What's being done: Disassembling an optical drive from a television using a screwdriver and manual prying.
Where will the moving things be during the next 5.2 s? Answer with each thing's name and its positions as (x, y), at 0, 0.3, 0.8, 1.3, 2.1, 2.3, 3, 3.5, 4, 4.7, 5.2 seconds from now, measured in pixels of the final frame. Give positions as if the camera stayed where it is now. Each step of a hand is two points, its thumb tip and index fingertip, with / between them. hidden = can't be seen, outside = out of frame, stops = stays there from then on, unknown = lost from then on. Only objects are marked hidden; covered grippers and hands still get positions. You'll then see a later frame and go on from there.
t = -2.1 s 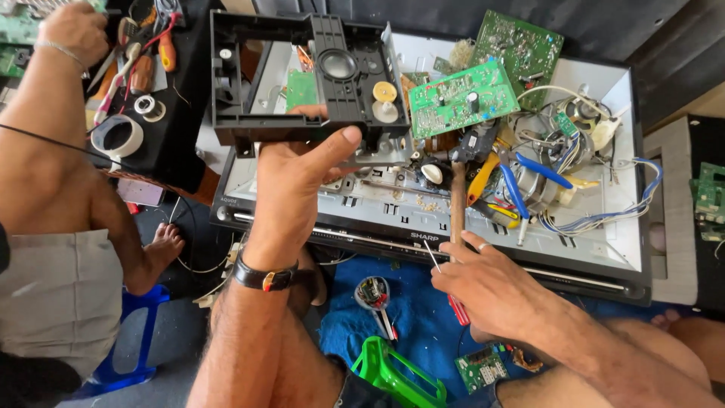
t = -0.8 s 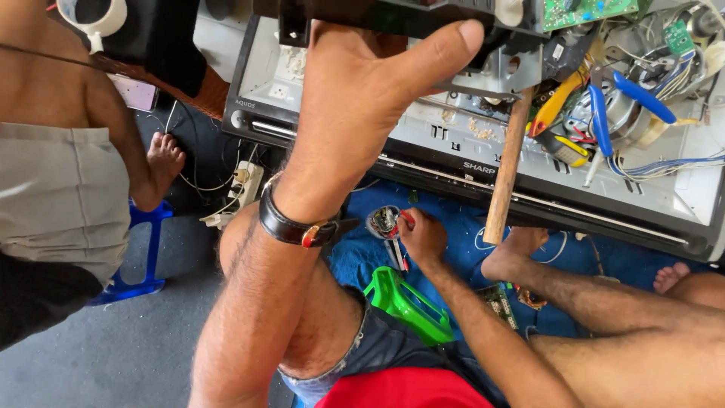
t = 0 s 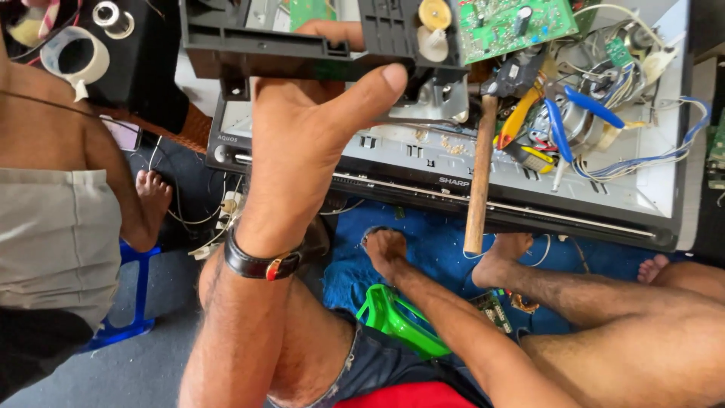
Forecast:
black plastic optical drive frame: (323, 28) (326, 3) (330, 13) (335, 37) (340, 59) (336, 59) (345, 69) (344, 69) (423, 90) (415, 105) (401, 106)
red-handled screwdriver: (373, 243) (368, 245) (396, 230) (437, 232) (422, 234) (417, 235) (385, 242) (398, 229) (394, 236) hidden hidden
small square metal bracket: hidden hidden (386, 237) (423, 237) (415, 229) (414, 215) (424, 222) stops
left hand: (390, 84)/(376, 43) (393, 85)/(376, 48) (397, 77)/(381, 35) (390, 76)/(380, 48) (388, 83)/(385, 99) (385, 82)/(377, 108) (385, 84)/(381, 85) (383, 81)/(381, 73) (395, 84)/(391, 81) (387, 88)/(381, 92) (370, 92)/(362, 80)
right hand: (372, 241)/(380, 251) (376, 243)/(377, 244) (392, 247)/(389, 230) (426, 241)/(438, 234) (413, 224)/(413, 227) (411, 215)/(411, 215) (382, 238)/(386, 238) (401, 228)/(400, 226) (392, 237)/(392, 233) (395, 246)/(397, 256) (392, 244)/(389, 247)

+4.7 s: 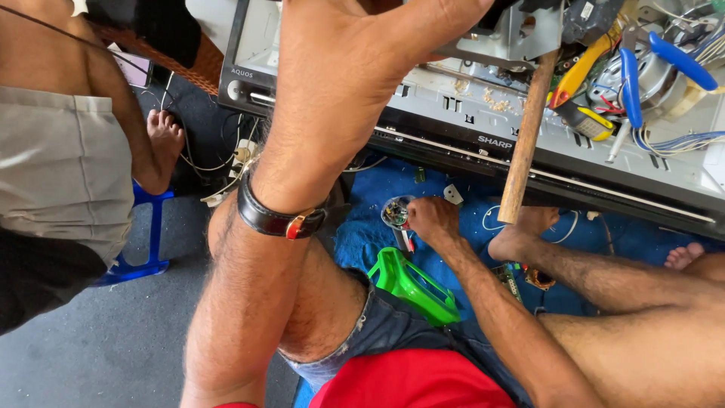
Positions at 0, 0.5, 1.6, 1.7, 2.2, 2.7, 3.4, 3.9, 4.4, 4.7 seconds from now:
black plastic optical drive frame: (504, 25) (478, 31) (453, 32) (457, 34) (461, 30) (470, 35) (468, 38) (461, 38) stops
left hand: outside/(457, 5) (442, 5)/outside (380, 38)/(370, 19) (359, 65)/(351, 43) (292, 195)/(290, 180) (405, 15)/outside (424, 6)/outside (409, 8)/outside (412, 8)/outside (413, 8)/outside
right hand: (417, 215)/(418, 226) (415, 213)/(411, 216) (405, 210)/(401, 207) (409, 203)/(406, 202) (412, 205)/(411, 205) (417, 190)/(416, 183) (423, 187)/(422, 182) (408, 194)/(409, 192) (424, 178)/(426, 180) (425, 198)/(434, 190)

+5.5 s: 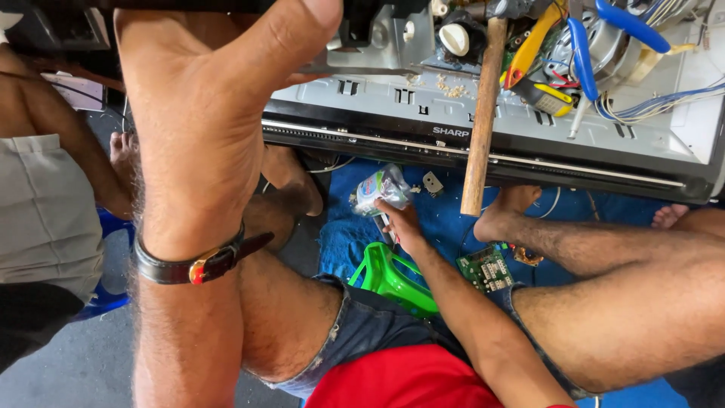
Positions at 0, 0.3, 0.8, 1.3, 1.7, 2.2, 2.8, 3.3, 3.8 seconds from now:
black plastic optical drive frame: (357, 25) (369, 20) (373, 25) (374, 38) (377, 40) (372, 41) (378, 43) (372, 39) (355, 36)
red-handled screwdriver: (396, 221) (395, 230) (404, 230) (418, 240) (411, 234) hidden hidden hidden hidden
clear plastic cup: (379, 190) (381, 214) (387, 215) (397, 211) (384, 221) (371, 224) (359, 218) (358, 221) (342, 245)
bunch of screws and small parts: (367, 198) (370, 220) (379, 221) (397, 213) (401, 195) (386, 193) stops
left hand: (317, 7)/outside outside (330, 5)/outside (330, 11)/(323, 6) (336, 13)/(329, 8) (322, 14)/(309, 1) (322, 19)/outside (324, 17)/outside (311, 13)/(294, 2)
right hand: (379, 205)/(382, 199) (390, 205)/(385, 222) (398, 201)/(394, 225) (416, 193)/(406, 215) (401, 204)/(396, 224) (383, 207)/(381, 231) (355, 239)/(373, 212) (378, 239)/(376, 202) (403, 203)/(399, 195)

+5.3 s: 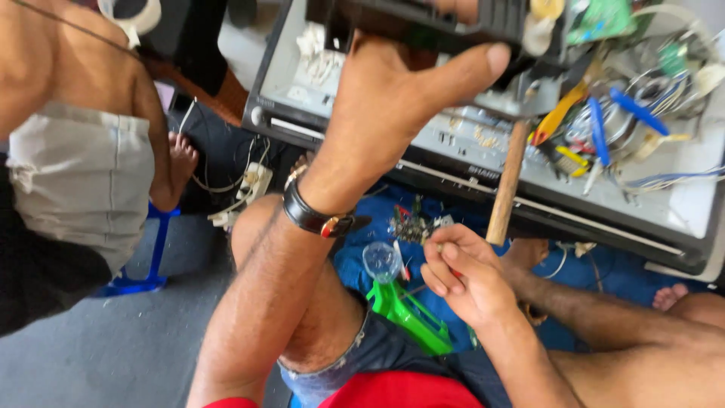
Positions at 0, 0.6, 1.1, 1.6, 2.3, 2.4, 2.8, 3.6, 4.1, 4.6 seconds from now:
black plastic optical drive frame: (436, 20) outside outside outside outside outside outside outside outside outside
red-handled screwdriver: (455, 273) outside (683, 183) (649, 178) (719, 228) (721, 228) (723, 230) (682, 188) (660, 164) (657, 156)
small brass screw: (425, 240) (683, 151) (591, 110) (571, 114) (621, 128) (621, 129) (636, 128) (618, 117) (596, 91) (588, 93)
left hand: (490, 62)/(479, 28) (556, 105)/(561, 48) (567, 99)/(573, 54) (560, 93)/(564, 47) (593, 118)/(603, 47) (595, 123)/(604, 52) (620, 118)/(626, 52) (619, 105)/(614, 43) (587, 76)/(572, 40) (576, 80)/(567, 38)
right hand: (451, 249)/(438, 238) (691, 173)/outside (604, 125)/(626, 102) (593, 119)/(603, 100) (638, 143)/(669, 131) (639, 144)/(674, 131) (648, 143)/(689, 129) (627, 131)/(647, 118) (609, 109)/(618, 86) (598, 104)/(615, 87)

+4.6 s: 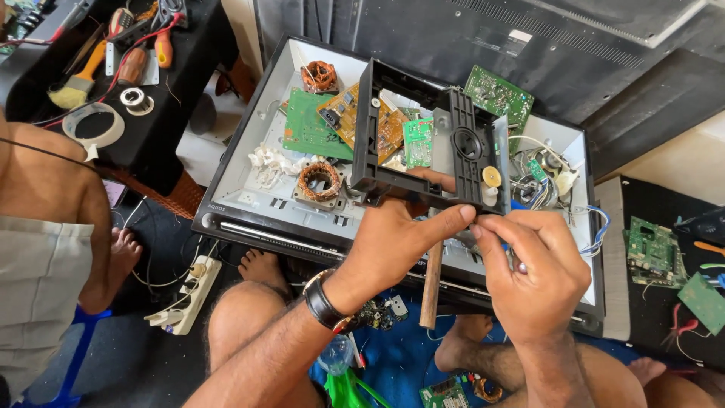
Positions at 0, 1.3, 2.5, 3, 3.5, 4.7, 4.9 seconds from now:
black plastic optical drive frame: (428, 142) (422, 158) (425, 153) (428, 151) stops
red-handled screwdriver: (518, 264) (503, 264) (514, 267) (657, 246) (546, 196) (544, 198) (550, 198)
right hand: (481, 229)/(487, 221) (479, 230)/(479, 225) (469, 242)/(477, 226) outside/(710, 175) (566, 174)/(566, 131) (571, 179)/(572, 127) (588, 176)/(582, 129)

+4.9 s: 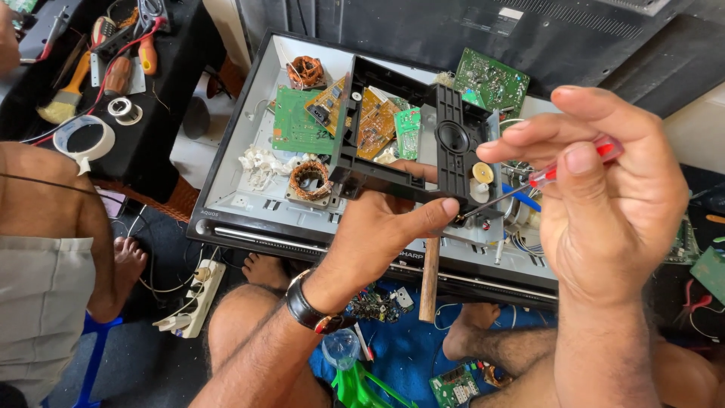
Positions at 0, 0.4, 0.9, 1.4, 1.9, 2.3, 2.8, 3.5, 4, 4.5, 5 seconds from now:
black plastic optical drive frame: (413, 136) (415, 137) (416, 137) (415, 137) (413, 136) (414, 133) (406, 128) (405, 123) (405, 124) (392, 114) (381, 112)
red-handled screwdriver: (539, 179) (532, 180) (541, 180) (537, 181) (524, 185) (516, 179) (522, 177) (518, 178) (514, 194) (510, 209) (494, 212)
small brass screw: (461, 219) (462, 219) (462, 219) (462, 219) (460, 217) (460, 217) (454, 210) (451, 211) (446, 212) (436, 202) (424, 205)
left hand: (448, 212)/(443, 185) (448, 213)/(445, 184) (450, 213)/(446, 185) (449, 213)/(447, 185) (447, 212)/(444, 183) (447, 213)/(442, 183) (439, 204)/(435, 172) (439, 208)/(434, 168) (433, 212)/(426, 164) (421, 207)/(414, 147) (407, 212)/(399, 143)
right hand: (578, 153)/(571, 100) (562, 155)/(557, 104) (582, 153)/(576, 101) (572, 153)/(568, 102) (539, 166)/(539, 116) (497, 158)/(527, 121) (524, 168)/(548, 109) (507, 175)/(538, 135) (509, 171)/(538, 178) (503, 219)/(518, 208) (496, 229)/(505, 211)

